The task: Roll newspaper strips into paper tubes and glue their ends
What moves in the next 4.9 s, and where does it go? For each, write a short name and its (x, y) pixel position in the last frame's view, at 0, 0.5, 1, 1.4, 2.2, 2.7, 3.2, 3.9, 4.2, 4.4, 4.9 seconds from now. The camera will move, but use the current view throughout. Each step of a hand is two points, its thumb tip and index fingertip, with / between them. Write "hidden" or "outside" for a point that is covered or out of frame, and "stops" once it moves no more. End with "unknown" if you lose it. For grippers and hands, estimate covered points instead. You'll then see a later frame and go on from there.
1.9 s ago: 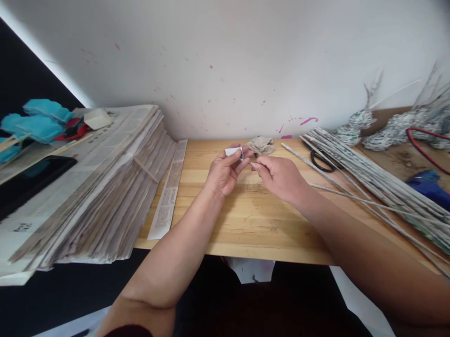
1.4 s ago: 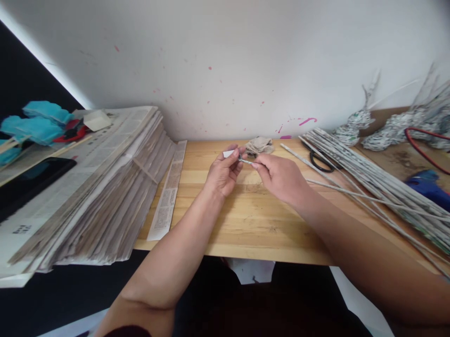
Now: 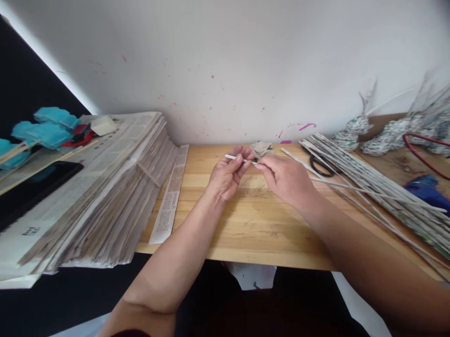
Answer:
rolled newspaper tube: (327, 183) (329, 193) (356, 221) (260, 177) (300, 237) (295, 231) (292, 229) stops
left hand: (242, 157)/(242, 148) (243, 156)/(247, 148) (244, 156)/(247, 150) (248, 160)/(251, 157) (253, 166)/(257, 160) (253, 165)/(259, 159) (254, 167)/(259, 159) (253, 167)/(257, 156) (254, 166)/(259, 157) stops
right hand: (259, 165)/(259, 170) (260, 166)/(261, 173) (268, 176)/(271, 181) (263, 181)/(263, 190) (259, 184)/(260, 193) (261, 181)/(258, 190) (261, 179)/(256, 188) (259, 180)/(261, 190) (261, 180)/(257, 188) (258, 183)/(260, 188) (260, 180)/(256, 189)

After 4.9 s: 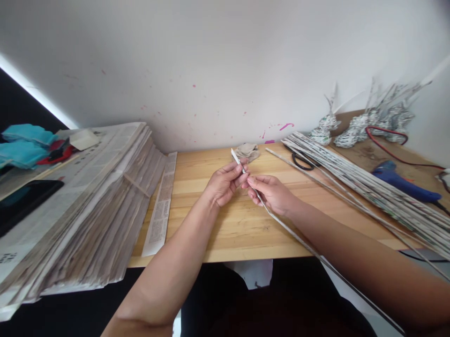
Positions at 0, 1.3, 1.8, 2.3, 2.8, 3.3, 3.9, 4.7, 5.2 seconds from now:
rolled newspaper tube: (278, 221) (276, 222) (277, 224) (279, 227) (276, 232) (271, 237) (276, 235) stops
blue hot glue gun: (399, 181) (399, 181) (399, 181) (399, 181) (399, 181) (413, 165) (315, 139) (285, 159) (284, 156)
left hand: (241, 168)/(245, 160) (241, 167)/(243, 160) (241, 168)/(243, 160) (234, 165)/(235, 158) (236, 168)/(239, 161) (244, 174)/(249, 167) (250, 174)/(252, 168) stops
right hand: (247, 179)/(245, 188) (247, 180)/(244, 189) (248, 180)/(246, 190) (245, 189)/(250, 201) (361, 177)/(362, 185) (412, 179)/(410, 166) (304, 158)/(308, 164) (283, 173)/(284, 173) (282, 171)/(290, 176)

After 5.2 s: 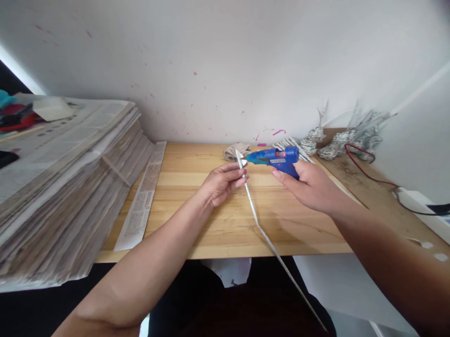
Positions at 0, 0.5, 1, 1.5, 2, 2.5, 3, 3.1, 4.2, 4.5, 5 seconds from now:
rolled newspaper tube: (262, 232) (262, 231) (262, 232) (262, 232) (263, 232) (263, 235) (264, 234) (263, 236) (269, 220) stops
blue hot glue gun: (279, 158) (280, 162) (280, 160) (281, 162) (303, 157) (374, 174) (353, 180) (351, 180) (360, 181) stops
right hand: (275, 172)/(281, 178) (276, 176)/(283, 182) (275, 175)/(288, 185) (277, 176)/(286, 183) (296, 170)/(292, 165) (369, 177)/(368, 166) (356, 187)/(354, 174) (359, 188)/(356, 174) (238, 173)/(237, 187) (239, 171)/(236, 187) (241, 171)/(244, 187)

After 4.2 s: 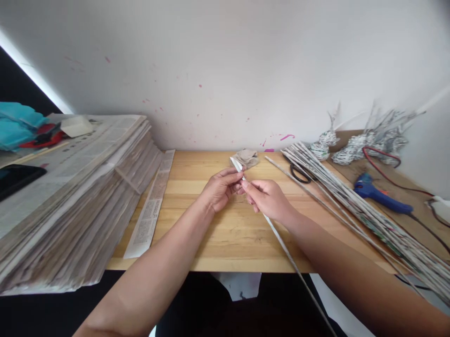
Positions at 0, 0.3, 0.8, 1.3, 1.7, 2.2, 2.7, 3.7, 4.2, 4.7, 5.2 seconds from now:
rolled newspaper tube: (276, 233) (276, 233) (277, 233) (285, 233) (276, 235) (279, 233) (284, 232) (281, 234) (286, 235) stops
right hand: (242, 182)/(242, 196) (243, 180)/(241, 196) (246, 180)/(248, 197) (247, 178)/(252, 198) (245, 180)/(244, 194) (250, 178)/(251, 192) (246, 180)/(252, 196) (249, 179)/(253, 194) (248, 180)/(252, 196) stops

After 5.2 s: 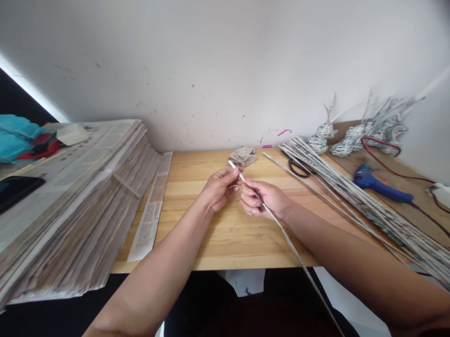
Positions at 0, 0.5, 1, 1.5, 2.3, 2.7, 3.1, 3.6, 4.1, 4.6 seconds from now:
rolled newspaper tube: (284, 231) (273, 232) (268, 234) (273, 233) (277, 235) (275, 234) (275, 235) (272, 233) (275, 235) (272, 242)
blue hot glue gun: (378, 184) (378, 184) (378, 184) (378, 184) (378, 184) (378, 184) (378, 184) (378, 184) (370, 180) (346, 157)
left hand: (240, 170)/(242, 171) (244, 175)/(245, 169) (243, 173)/(243, 170) (242, 171)/(241, 170) (239, 171)/(237, 166) (236, 169)/(236, 164) (231, 168)/(232, 164) (231, 171)/(234, 165) (236, 172)/(237, 166) (248, 179)/(248, 170)
right hand: (245, 179)/(253, 194) (245, 177)/(246, 195) (243, 178)/(240, 199) (242, 179)/(240, 197) (241, 180)/(242, 195) (239, 184)/(245, 200) (241, 188)/(250, 208) (263, 198)/(277, 212) (380, 194)/(379, 181) (335, 168)/(326, 167)

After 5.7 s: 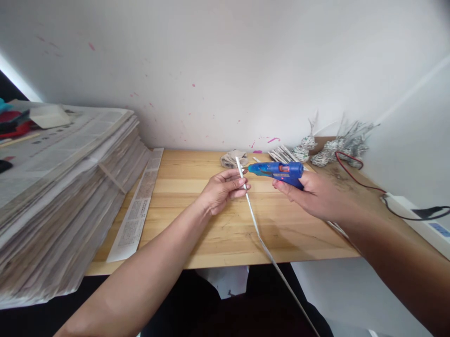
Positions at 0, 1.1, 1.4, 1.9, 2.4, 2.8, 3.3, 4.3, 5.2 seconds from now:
rolled newspaper tube: (260, 240) (260, 239) (259, 239) (259, 238) (259, 238) (259, 239) (259, 239) (261, 237) (259, 230)
blue hot glue gun: (282, 172) (282, 173) (282, 171) (283, 172) (285, 171) (286, 172) (291, 171) (348, 187) (357, 189)
right hand: (276, 185)/(284, 192) (277, 186)/(286, 195) (277, 185)/(284, 192) (279, 185)/(280, 191) (278, 185)/(273, 185) (279, 184)/(273, 184) (282, 185)/(275, 184) (346, 194)/(345, 180) (249, 172)/(242, 167)

